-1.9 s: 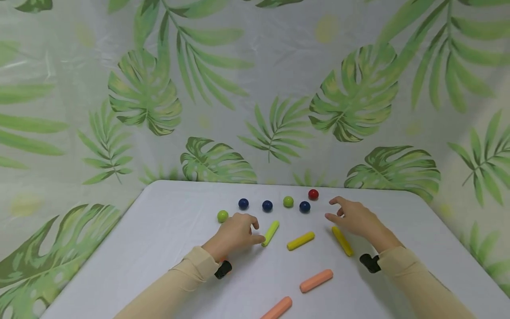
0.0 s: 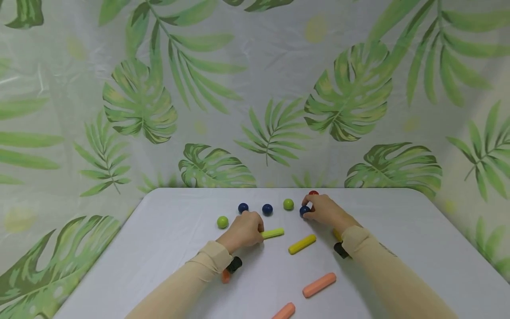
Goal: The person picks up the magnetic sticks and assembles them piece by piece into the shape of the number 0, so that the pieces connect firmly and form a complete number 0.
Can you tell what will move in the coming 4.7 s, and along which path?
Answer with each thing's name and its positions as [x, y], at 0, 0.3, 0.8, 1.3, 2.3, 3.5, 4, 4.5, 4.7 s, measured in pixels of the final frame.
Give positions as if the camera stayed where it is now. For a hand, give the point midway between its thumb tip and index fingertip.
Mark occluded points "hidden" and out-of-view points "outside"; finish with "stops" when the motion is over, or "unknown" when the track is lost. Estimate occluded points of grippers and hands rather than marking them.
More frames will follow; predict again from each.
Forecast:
lime green magnetic stick: [271, 234] [273, 230] [276, 226] stops
dark blue magnetic ball: [305, 212] [304, 217] [302, 222] stops
left hand: [265, 237] [267, 232] [270, 227] [273, 226] [271, 224] [249, 204] stops
right hand: [306, 212] [306, 217] [303, 222] stops

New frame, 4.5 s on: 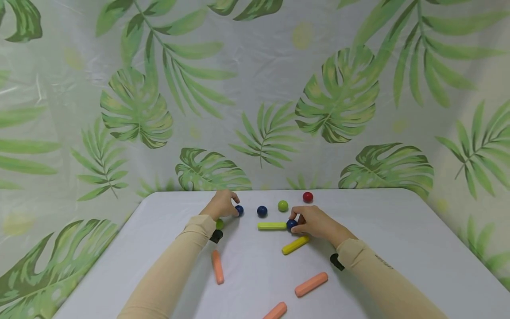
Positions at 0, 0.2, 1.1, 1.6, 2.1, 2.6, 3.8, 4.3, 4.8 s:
lime green magnetic stick: [272, 226] [272, 226] [272, 226] [272, 226] [269, 225] [268, 225] [260, 225] stops
dark blue magnetic ball: [239, 211] [239, 211] [238, 214] [237, 217] [243, 221] [246, 224] stops
left hand: [243, 208] [243, 209] [243, 214] [242, 218] [247, 221] [250, 224] [251, 225] [240, 227] [220, 250]
right hand: [294, 226] [295, 226] [294, 225] [292, 225] [290, 225] [289, 225] [286, 220] [275, 218] [258, 219]

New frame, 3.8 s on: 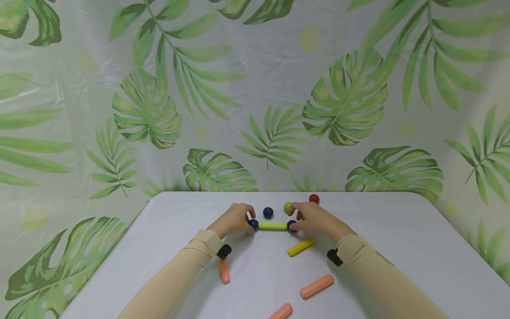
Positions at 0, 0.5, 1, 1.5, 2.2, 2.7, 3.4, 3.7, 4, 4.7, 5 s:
salmon pink magnetic stick: [224, 269] [224, 269] [224, 269] [223, 266] [223, 265] [226, 261] [242, 250] [245, 246] [246, 244] stops
left hand: [257, 225] [247, 227] [226, 250] [225, 261] [228, 260] [231, 257] [245, 245] [249, 241] stops
right hand: [292, 221] [281, 220] [264, 220] [258, 221] stops

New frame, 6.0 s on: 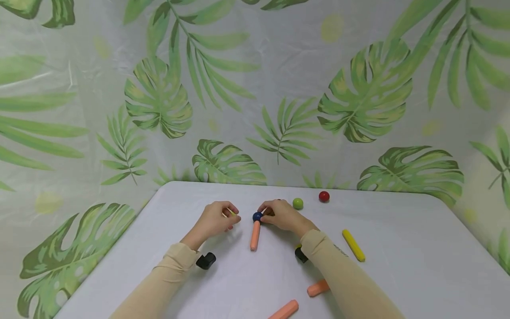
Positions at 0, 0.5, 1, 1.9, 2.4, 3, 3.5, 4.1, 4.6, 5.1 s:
lime green magnetic ball: [232, 217] [232, 217] [232, 217] [233, 217] [232, 217] [234, 221] [238, 231] [237, 247] [241, 258] [245, 258]
left hand: [243, 216] [235, 211] [235, 212] [237, 214] [238, 216] [240, 220] [243, 230] [241, 246] [245, 257] [249, 257]

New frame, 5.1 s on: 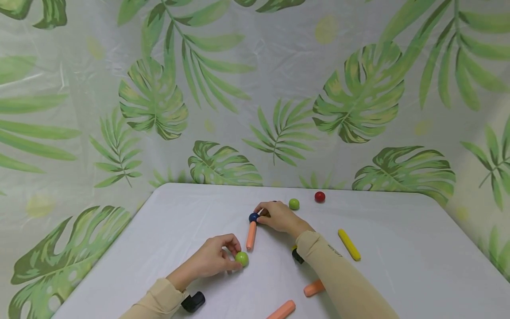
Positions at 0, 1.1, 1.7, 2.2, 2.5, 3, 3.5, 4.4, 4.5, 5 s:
yellow magnetic stick: hidden hidden hidden [304, 244] [304, 244] [304, 244] [305, 243] [289, 261] [283, 264] [259, 278]
left hand: [245, 258] [252, 253] [251, 254] [251, 254] [251, 254] [251, 254] [251, 254] [251, 249] stops
right hand: [259, 217] [259, 217] [258, 217] [273, 209] [292, 208] [309, 222] [307, 243] [291, 258] [286, 260] [263, 273]

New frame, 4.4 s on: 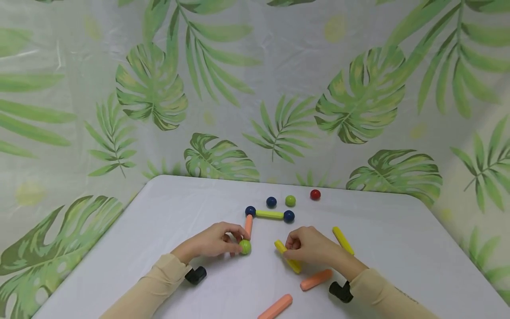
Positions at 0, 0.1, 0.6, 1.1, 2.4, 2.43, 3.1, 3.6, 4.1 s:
yellow magnetic stick: [288, 256] [282, 260] [259, 273] [245, 275] [242, 270] stops
right hand: [290, 253] [285, 256] [263, 268] [249, 270] [244, 266] [244, 266] [248, 265] [263, 245] [279, 209]

